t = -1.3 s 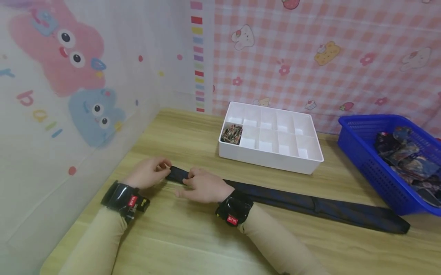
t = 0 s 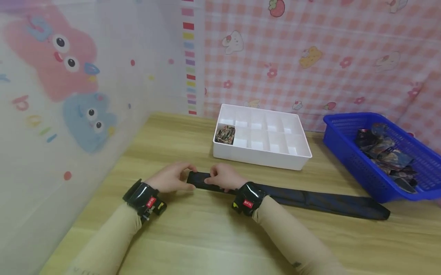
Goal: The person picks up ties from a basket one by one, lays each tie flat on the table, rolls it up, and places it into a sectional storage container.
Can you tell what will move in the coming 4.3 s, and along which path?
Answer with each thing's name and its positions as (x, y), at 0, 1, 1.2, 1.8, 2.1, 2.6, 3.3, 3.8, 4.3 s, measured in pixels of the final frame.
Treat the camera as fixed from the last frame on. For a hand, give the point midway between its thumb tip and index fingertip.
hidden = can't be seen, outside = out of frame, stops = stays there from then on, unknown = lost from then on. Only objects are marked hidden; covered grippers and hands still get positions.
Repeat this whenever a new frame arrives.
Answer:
left hand: (196, 178) (203, 168) (205, 170) (203, 168) stops
right hand: (209, 179) (218, 178) stops

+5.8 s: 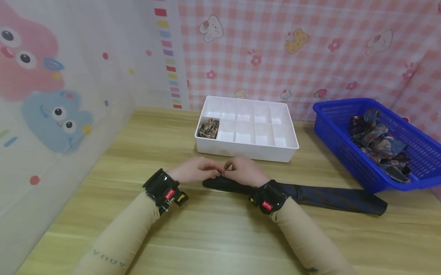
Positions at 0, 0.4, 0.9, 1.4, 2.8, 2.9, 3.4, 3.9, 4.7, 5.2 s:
dark navy necktie: (295, 194) (295, 194) (294, 194) (296, 195) (293, 192) (294, 193) (293, 192) (292, 193) (260, 187) (262, 189)
left hand: (220, 172) (218, 179) (218, 179) (210, 166) (226, 174) (226, 174) (216, 166) (211, 166) (226, 170) (237, 188)
right hand: (222, 171) (222, 174) (223, 174) (225, 176) (232, 174) (233, 175) (230, 176) (226, 175) (235, 169) (242, 172)

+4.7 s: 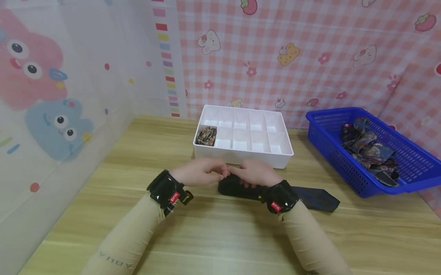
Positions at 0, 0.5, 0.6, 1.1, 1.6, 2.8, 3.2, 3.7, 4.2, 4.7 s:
dark navy necktie: (256, 192) (259, 193) (258, 194) (248, 191) (243, 188) (248, 185) (231, 179) (219, 176) (239, 179) (246, 180)
left hand: (224, 175) (235, 192) (235, 192) (215, 175) (210, 165) (236, 180) (217, 171) (210, 159) (229, 168) (231, 179)
right hand: (232, 174) (239, 177) (239, 178) (233, 180) (222, 172) (245, 175) (236, 177) (224, 170) (240, 171) (247, 171)

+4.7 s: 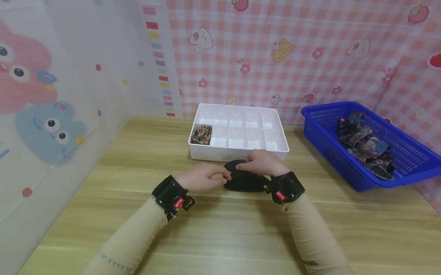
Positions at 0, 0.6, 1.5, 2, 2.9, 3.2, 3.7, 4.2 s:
dark navy necktie: (241, 178) (231, 178) (238, 176) (232, 179) (228, 180) (224, 182) (221, 184) (217, 186)
left hand: (227, 178) (218, 172) (232, 167) (234, 161) (227, 175) (226, 180) stops
right hand: (243, 169) (238, 173) (246, 172) (237, 172) (233, 170) (237, 181) (238, 171) (240, 163)

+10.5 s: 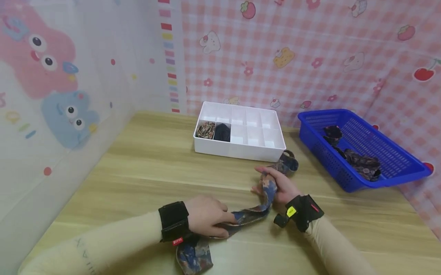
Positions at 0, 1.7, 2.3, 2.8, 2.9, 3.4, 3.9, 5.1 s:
blue and orange floral necktie: (258, 212) (241, 179) (247, 183) (238, 186) (237, 186) (237, 187) (238, 181) (243, 181)
right hand: (258, 167) (296, 199) (341, 182) (326, 189) (310, 191) (292, 191) (311, 189) (321, 193)

